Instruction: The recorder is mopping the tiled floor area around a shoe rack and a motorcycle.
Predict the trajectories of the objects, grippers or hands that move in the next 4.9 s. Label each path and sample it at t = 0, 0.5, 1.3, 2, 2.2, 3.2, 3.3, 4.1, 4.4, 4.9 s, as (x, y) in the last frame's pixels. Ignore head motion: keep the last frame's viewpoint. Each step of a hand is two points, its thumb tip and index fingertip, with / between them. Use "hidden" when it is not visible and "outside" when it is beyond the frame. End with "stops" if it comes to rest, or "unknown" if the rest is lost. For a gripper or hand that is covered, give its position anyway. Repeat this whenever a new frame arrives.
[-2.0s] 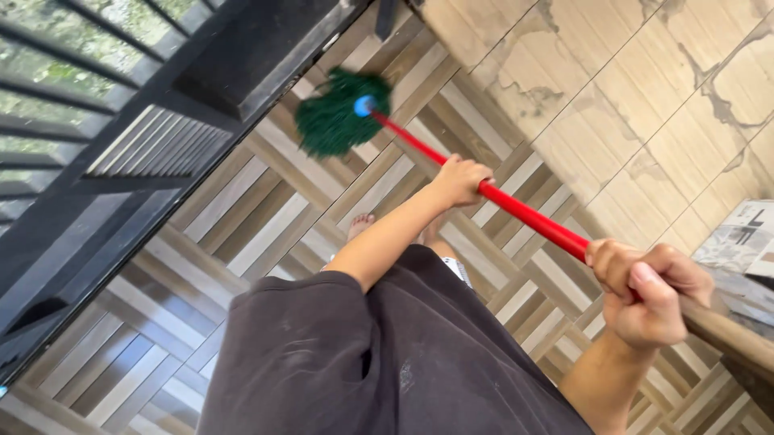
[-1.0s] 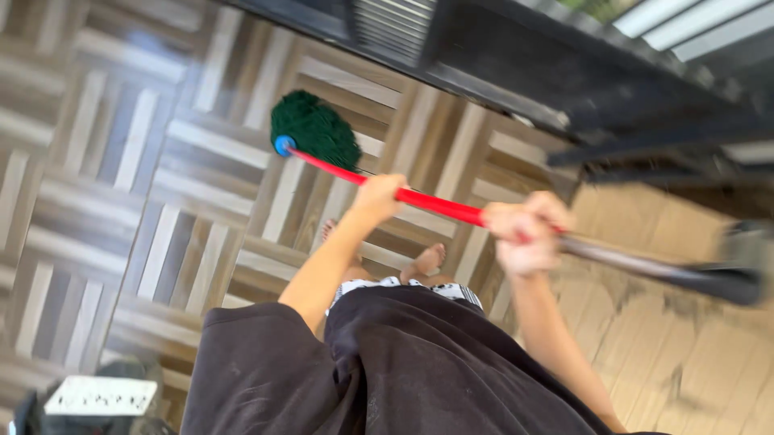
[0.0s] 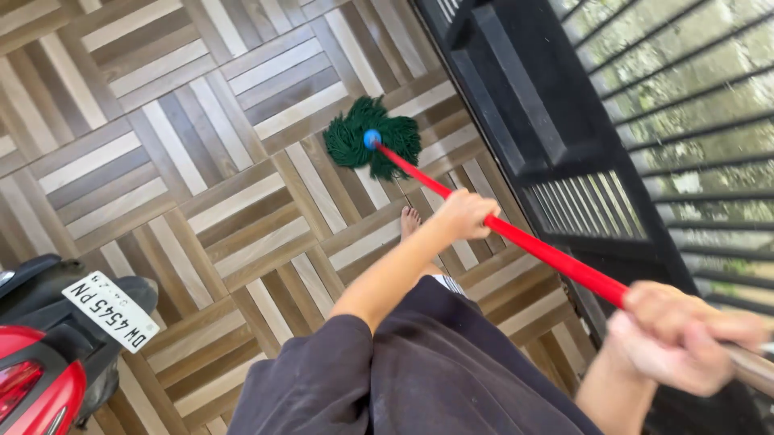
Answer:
green string mop with red handle: (498, 226) (398, 56) outside outside outside (198, 149) (199, 168) (266, 257) (308, 392) outside
left hand: (489, 225)/(491, 218) (403, 66)/(395, 64) outside outside outside (235, 200)/(240, 201) (242, 214)/(244, 209) (285, 264)/(285, 262) (320, 381)/(322, 379) outside
right hand: (700, 328)/(713, 329) (452, 65)/(465, 72) outside outside outside outside outside (110, 393)/(96, 394) outside outside

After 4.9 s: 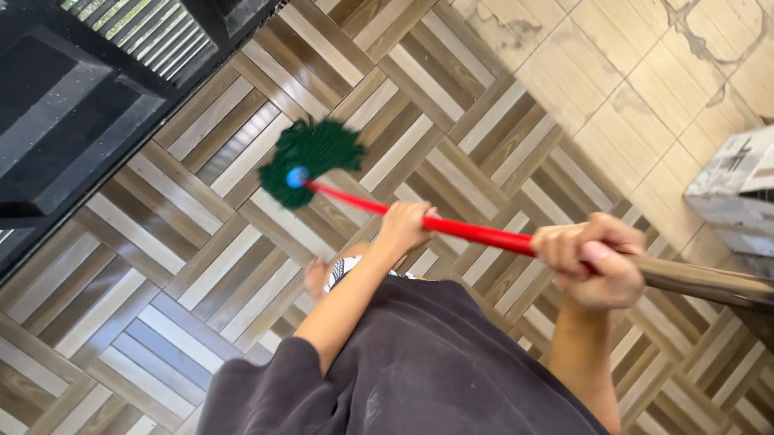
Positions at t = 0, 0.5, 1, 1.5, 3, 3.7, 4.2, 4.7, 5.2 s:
green string mop with red handle: (435, 225) (463, 117) outside outside (411, 210) (337, 272) (179, 421) outside outside
left hand: (434, 218)/(427, 217) (445, 137)/(441, 141) (564, 20)/(558, 25) (578, 26)/(568, 30) (390, 206)/(387, 208) (312, 241)/(318, 247) (213, 381)/(188, 405) outside outside
right hand: (595, 252)/(594, 262) (629, 52)/(629, 71) outside outside (489, 152)/(495, 144) (374, 219)/(379, 201) (173, 390)/(180, 376) outside outside

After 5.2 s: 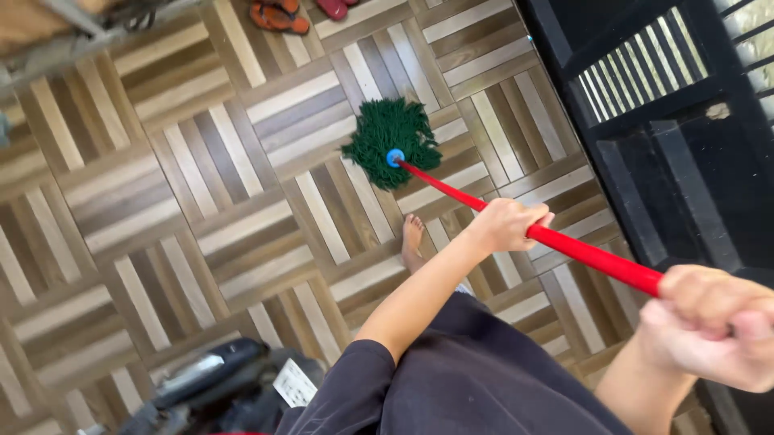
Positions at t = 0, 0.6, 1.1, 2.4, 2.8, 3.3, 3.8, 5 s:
green string mop with red handle: (539, 234) (387, 37) (323, 41) (367, 171) (412, 385) outside outside outside
left hand: (537, 229)/(538, 223) (405, 55)/(395, 56) (338, 82)/(338, 75) (361, 188)/(367, 184) (381, 364)/(395, 370) outside outside outside
right hand: (740, 316)/(723, 333) (432, 33)/(447, 56) (304, 42)/(306, 59) (376, 242)/(358, 257) outside outside outside outside

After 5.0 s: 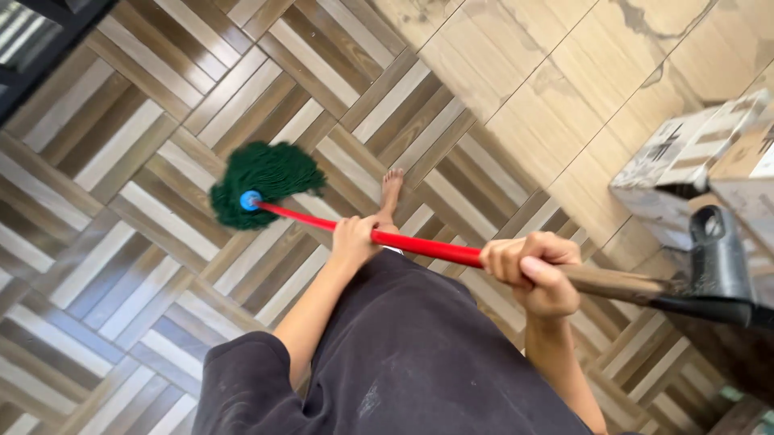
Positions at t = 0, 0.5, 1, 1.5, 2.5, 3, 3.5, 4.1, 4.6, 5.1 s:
green string mop with red handle: (385, 238) (518, 88) (538, 57) (568, 60) (353, 289) (276, 388) outside outside outside outside
left hand: (383, 235)/(380, 231) (501, 116)/(503, 101) (515, 94)/(511, 87) (538, 96)/(537, 89) (346, 263)/(331, 268) (279, 331)/(268, 340) (118, 404)/(109, 415) outside outside outside
right hand: (536, 261)/(542, 272) (752, 81)/(744, 104) outside outside (432, 234)/(437, 224) (280, 417)/(299, 401) outside outside outside outside

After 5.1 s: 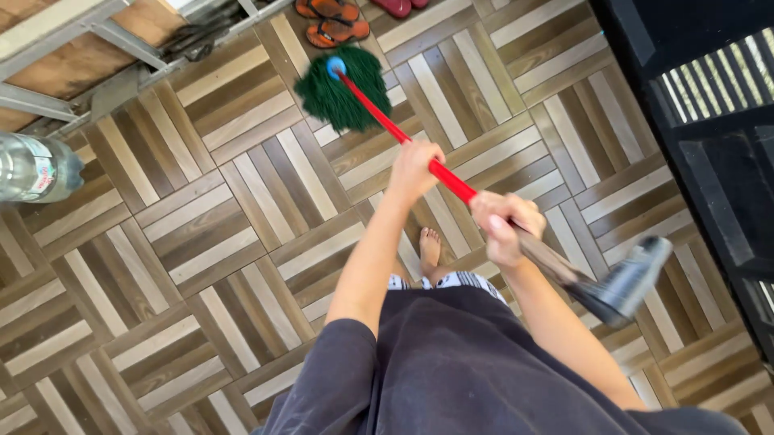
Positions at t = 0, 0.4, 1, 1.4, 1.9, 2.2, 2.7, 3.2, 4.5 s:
green string mop with red handle: (441, 173) (354, 83) (407, 342) (409, 390) (285, 132) (286, 132) (389, 427) outside outside
left hand: (439, 165)/(438, 163) (368, 101)/(370, 87) (400, 341)/(404, 338) (404, 385)/(414, 383) (301, 158)/(306, 143) (295, 152)/(298, 149) (367, 405)/(377, 412) outside outside
right hand: (493, 216)/(495, 224) (379, 110)/(386, 125) outside outside (282, 187)/(283, 194) (283, 185)/(281, 192) outside outside outside

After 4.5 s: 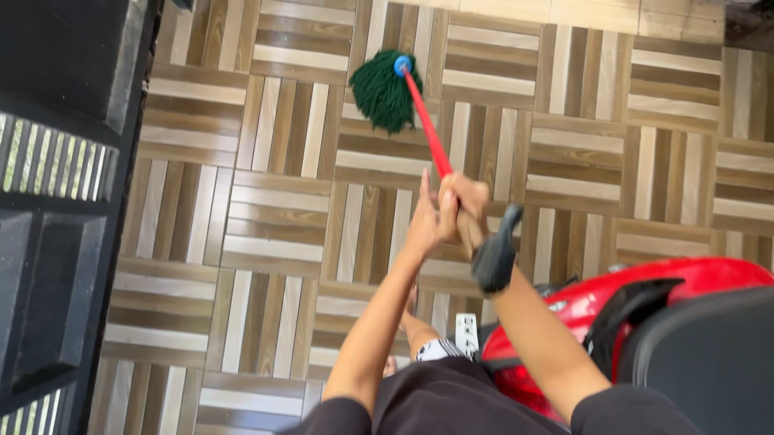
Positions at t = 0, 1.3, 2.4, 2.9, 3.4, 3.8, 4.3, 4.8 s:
green string mop with red handle: (441, 163) (483, 412) outside outside outside outside outside outside
left hand: (448, 211)/(421, 170) (477, 361)/(479, 326) outside outside outside outside outside outside
right hand: (449, 190)/(447, 197) outside outside outside outside outside outside outside

